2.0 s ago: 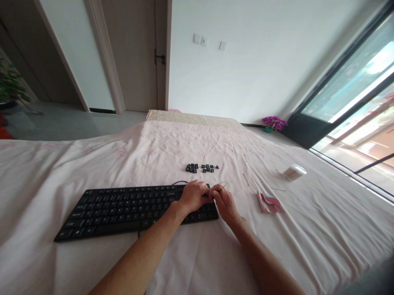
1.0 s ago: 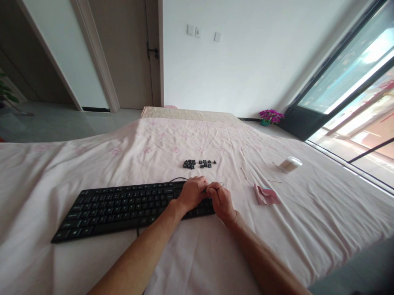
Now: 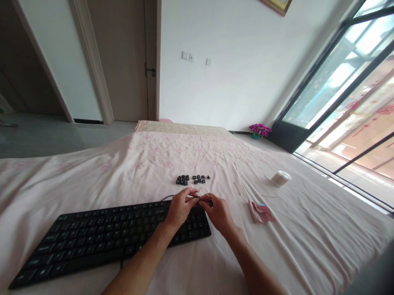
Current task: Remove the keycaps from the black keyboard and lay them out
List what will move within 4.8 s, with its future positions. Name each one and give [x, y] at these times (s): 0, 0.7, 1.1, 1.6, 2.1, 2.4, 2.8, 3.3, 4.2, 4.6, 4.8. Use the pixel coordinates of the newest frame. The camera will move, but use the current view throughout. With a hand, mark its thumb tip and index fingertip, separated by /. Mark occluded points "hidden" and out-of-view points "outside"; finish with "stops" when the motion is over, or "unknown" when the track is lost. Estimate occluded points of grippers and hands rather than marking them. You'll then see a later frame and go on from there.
bent wire keycap puller: [203, 196] [215, 182] [217, 185] [199, 207] [191, 211] [189, 208] [189, 211] [188, 208] [192, 217] [196, 223] [194, 219]
thin metal prying tool: [191, 197] [195, 194] [190, 193] [180, 203] hidden hidden hidden hidden hidden hidden hidden
long black keycap: [198, 202] [210, 183] stops
left hand: [199, 199]/[199, 192] [197, 198]/[200, 192] [192, 192]/[195, 191] [183, 203]/[188, 202] [184, 206]/[189, 204] [184, 210]/[186, 213] [186, 214]/[185, 216] [182, 217]/[182, 218] [191, 221]/[186, 219] [192, 218]/[185, 220] [191, 217]/[185, 220]
right hand: [201, 202]/[200, 201] [213, 183]/[213, 187] [217, 179]/[214, 186] [198, 203]/[194, 205] [189, 211]/[187, 217] [184, 210]/[183, 216] [185, 214]/[183, 220] [184, 210]/[183, 216] [188, 216]/[182, 221] [188, 220]/[181, 224] [189, 217]/[182, 222]

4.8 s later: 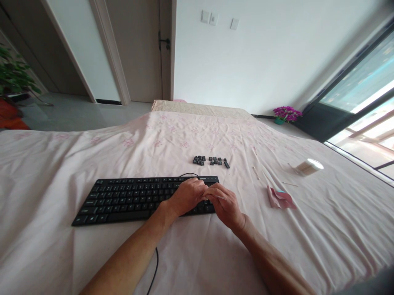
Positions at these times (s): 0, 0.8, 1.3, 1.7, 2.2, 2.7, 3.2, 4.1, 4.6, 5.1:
bent wire keycap puller: [214, 196] [212, 181] [224, 165] [220, 167] [228, 183] [219, 190] [217, 192] [222, 194] [211, 184] [226, 165]
thin metal prying tool: hidden [200, 179] [199, 177] [199, 179] hidden hidden hidden hidden [204, 183] [188, 168]
small black keycap: hidden [205, 182] [218, 167] [214, 168] stops
small black keycap: hidden hidden hidden hidden hidden hidden hidden hidden [209, 186] [221, 168]
left hand: [210, 194]/[203, 196] [204, 185]/[205, 172] [202, 183]/[205, 170] [201, 184]/[206, 175] [204, 187]/[209, 186] [206, 189]/[210, 189] [210, 195]/[208, 197] [211, 190]/[213, 193] [208, 186]/[209, 173] [192, 167]/[190, 160]
right hand: [209, 193]/[202, 197] [211, 182]/[210, 181] [220, 167]/[218, 169] [217, 166]/[214, 167] [225, 174]/[214, 177] [215, 187]/[210, 191] [213, 191]/[208, 196] [216, 190]/[211, 197] [211, 185]/[207, 183] [223, 169]/[222, 168]

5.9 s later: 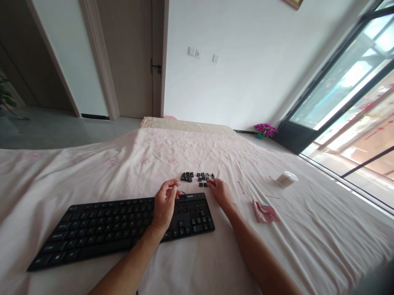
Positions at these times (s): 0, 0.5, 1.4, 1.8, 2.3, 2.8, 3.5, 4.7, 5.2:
bent wire keycap puller: [211, 179] [219, 198] [207, 209] [211, 206] [203, 223] [208, 197] [215, 182] [198, 215] [200, 218]
thin metal prying tool: [178, 190] [189, 200] hidden hidden hidden hidden hidden hidden hidden
small black keycap: hidden hidden hidden hidden hidden [202, 199] [210, 186] stops
left hand: [176, 185]/[178, 181] [192, 199]/[197, 199] [204, 213]/[200, 214] [205, 207]/[203, 210] [198, 208]/[203, 200] [199, 205]/[197, 184] [195, 204]/[199, 189] [194, 217]/[194, 214] [194, 224]/[192, 220]
right hand: [209, 181]/[208, 183] [214, 195]/[210, 195] [202, 208]/[200, 213] [203, 204]/[200, 212] [198, 211]/[189, 208] [205, 197]/[204, 198] [212, 181]/[211, 183] [194, 216]/[191, 224] [194, 216]/[190, 228]

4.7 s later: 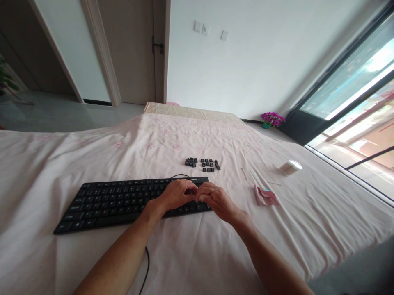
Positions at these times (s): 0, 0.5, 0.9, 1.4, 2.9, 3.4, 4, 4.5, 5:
bent wire keycap puller: [203, 195] [205, 197] [209, 201] [199, 198] [214, 174] [218, 168] [210, 191] [209, 197] [211, 201]
left hand: [198, 197]/[199, 195] [198, 203]/[196, 200] [201, 202]/[196, 200] [198, 200]/[193, 199] [195, 190]/[201, 180] [195, 191]/[201, 187] [197, 196]/[203, 193] [202, 201]/[203, 200] [205, 196]/[204, 199]
right hand: [199, 195]/[196, 203] [200, 196]/[196, 206] [202, 196]/[198, 205] [195, 196]/[195, 207] [210, 174]/[208, 175] [215, 167]/[211, 171] [210, 189]/[205, 194] [204, 196]/[201, 203] [206, 198]/[203, 205]

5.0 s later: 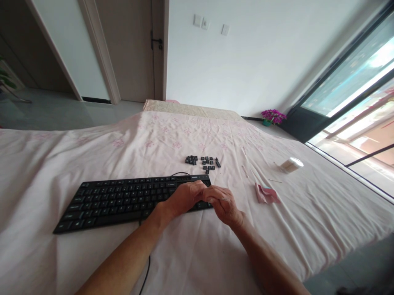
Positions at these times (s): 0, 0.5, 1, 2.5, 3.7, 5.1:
bent wire keycap puller: [212, 199] [210, 182] [220, 171] [214, 193] [211, 183] [218, 187]
small black keycap: hidden [204, 187] [213, 175] stops
small black keycap: hidden hidden hidden hidden [207, 186] [216, 174]
left hand: [206, 195]/[204, 197] [200, 192]/[206, 178] [199, 192]/[207, 177] [201, 197]/[207, 195] [205, 191]/[206, 175] [168, 176]/[168, 180]
right hand: [207, 196]/[204, 203] [210, 184]/[205, 186] [215, 174]/[214, 176] [212, 190]/[209, 198] [209, 186]/[206, 188] [216, 187]/[216, 193]

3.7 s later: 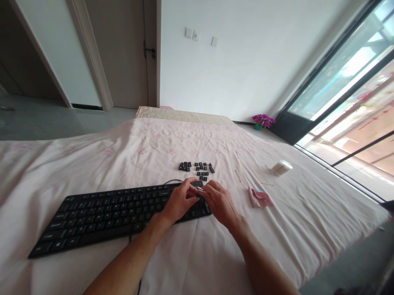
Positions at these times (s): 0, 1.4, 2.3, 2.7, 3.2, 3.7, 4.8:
black keyboard: [126, 216] [129, 215] [115, 221] stops
bent wire keycap puller: [204, 190] [212, 193] [214, 187] [206, 204] [205, 202] [206, 205] [208, 205]
small black keycap: [199, 193] [210, 179] stops
left hand: [198, 198]/[199, 181] [160, 185]/[160, 188] [173, 187]/[174, 188] [187, 200]/[191, 200] [193, 206]/[196, 205] [202, 209]/[201, 208] [201, 202]/[203, 203]
right hand: [201, 193]/[198, 195] [209, 193]/[209, 199] [211, 184]/[204, 183] [205, 198]/[202, 201] [199, 204]/[196, 210] [203, 204]/[199, 210] [200, 201]/[198, 211]

